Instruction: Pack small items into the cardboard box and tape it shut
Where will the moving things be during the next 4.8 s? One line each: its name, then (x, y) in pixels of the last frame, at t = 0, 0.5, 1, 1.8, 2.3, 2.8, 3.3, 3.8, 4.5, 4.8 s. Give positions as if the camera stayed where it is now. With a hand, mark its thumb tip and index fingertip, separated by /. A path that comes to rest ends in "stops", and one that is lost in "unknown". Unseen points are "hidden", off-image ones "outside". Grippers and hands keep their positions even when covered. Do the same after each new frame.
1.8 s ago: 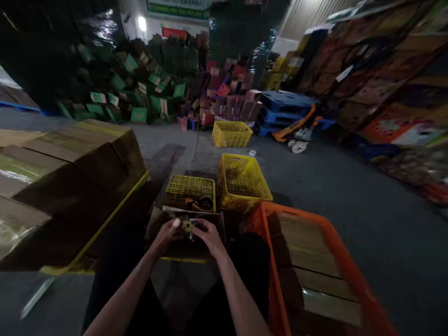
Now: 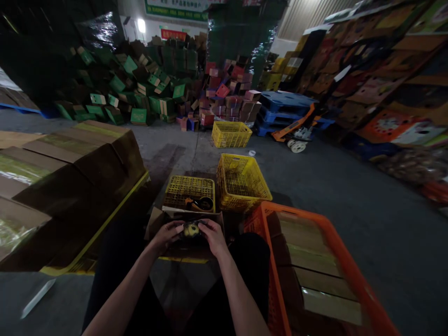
right hand: (199, 223)/(199, 221) (201, 221)/(200, 217) (197, 226)/(195, 223) (199, 222)/(196, 222) (198, 220)/(194, 225) (194, 227)/(194, 223) (205, 230)/(208, 222) (206, 235)/(204, 224) (194, 234)/(191, 227) (194, 231)/(190, 226)

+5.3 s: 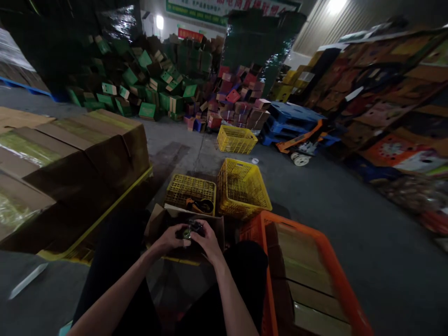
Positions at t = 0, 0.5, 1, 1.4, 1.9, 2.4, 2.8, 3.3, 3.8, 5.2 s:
left hand: (190, 241)/(191, 226) (190, 234)/(193, 228) (191, 232)/(193, 229) (189, 232)/(192, 229) (188, 231)/(189, 225) (188, 230)/(189, 224) (185, 225)/(186, 220) (188, 229)/(192, 222) (190, 235)/(191, 222) unknown
right hand: (193, 232)/(194, 223) (198, 226)/(196, 223) (201, 224)/(200, 223) (204, 223)/(202, 221) (202, 224)/(201, 222) (193, 230)/(192, 223) (199, 225)/(195, 222) (199, 223)/(197, 223) (199, 224)/(197, 221) (200, 240)/(196, 235)

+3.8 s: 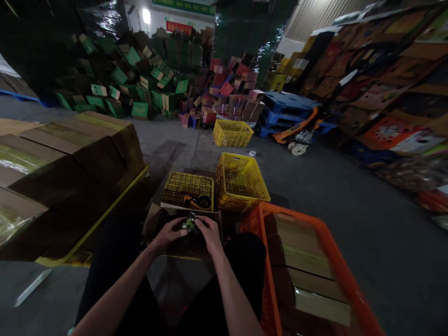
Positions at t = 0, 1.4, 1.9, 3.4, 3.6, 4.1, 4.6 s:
right hand: (196, 219)/(194, 217) (200, 235)/(195, 230) (196, 226)/(194, 218) (198, 218)/(198, 216) (199, 219)/(199, 217) stops

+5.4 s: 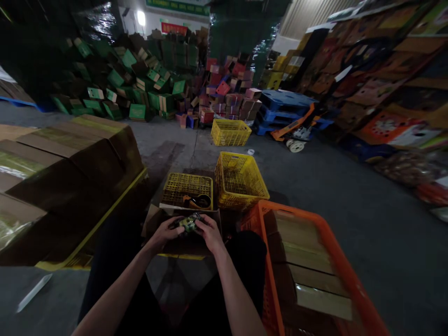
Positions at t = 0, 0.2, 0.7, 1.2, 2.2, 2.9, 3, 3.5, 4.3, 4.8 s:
small yellow item in clear wrapper: hidden hidden hidden (186, 231) (184, 224) stops
left hand: (184, 228)/(185, 217) (183, 230)/(184, 218) (174, 229)/(178, 225) (171, 229)/(175, 226) (179, 218)/(185, 218) (180, 220)/(181, 217) (179, 219)/(180, 216) (180, 221)/(182, 218) (180, 221)/(180, 221) (184, 226)/(186, 223)
right hand: (197, 220)/(196, 217) (193, 222)/(191, 217) (198, 225)/(195, 219) (192, 230)/(185, 226) (187, 229)/(185, 216) (201, 214)/(200, 216) (200, 214)/(199, 214) (194, 220)/(191, 219) (192, 219)/(188, 215) (193, 220)/(189, 220)

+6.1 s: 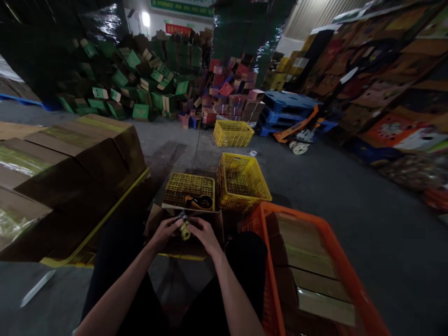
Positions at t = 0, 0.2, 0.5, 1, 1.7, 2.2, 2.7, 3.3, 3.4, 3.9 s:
right hand: (188, 226)/(187, 219) (189, 225)/(187, 218) (195, 220)/(191, 220) (196, 219)/(193, 221) (193, 223)/(190, 218) (198, 219)/(197, 217) (199, 218)/(198, 214) (201, 217)/(201, 216) (201, 217)/(201, 217) (199, 217)/(198, 215)

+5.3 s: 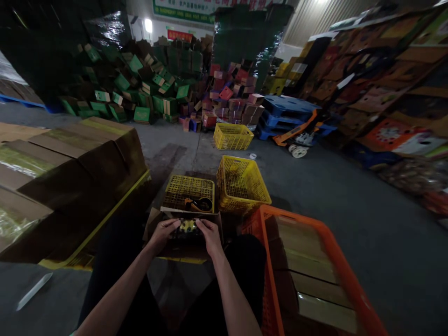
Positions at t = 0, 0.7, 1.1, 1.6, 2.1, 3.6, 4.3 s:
small yellow item in clear wrapper: (187, 226) (185, 227) (185, 230) (184, 230) (173, 224) hidden hidden
small green item in clear wrapper: hidden hidden hidden hidden hidden (185, 224) (186, 237)
left hand: (180, 222)/(183, 220) (181, 225)/(183, 224) (181, 222)/(184, 219) (181, 225)/(181, 223) (177, 229)/(175, 221) (188, 232)/(189, 221) (187, 226)/(190, 225)
right hand: (198, 221)/(195, 221) (195, 221)/(192, 218) (194, 222)/(190, 228) (190, 226)/(192, 216) (199, 225)/(196, 220) (201, 228)/(198, 229) (194, 222)/(191, 223)

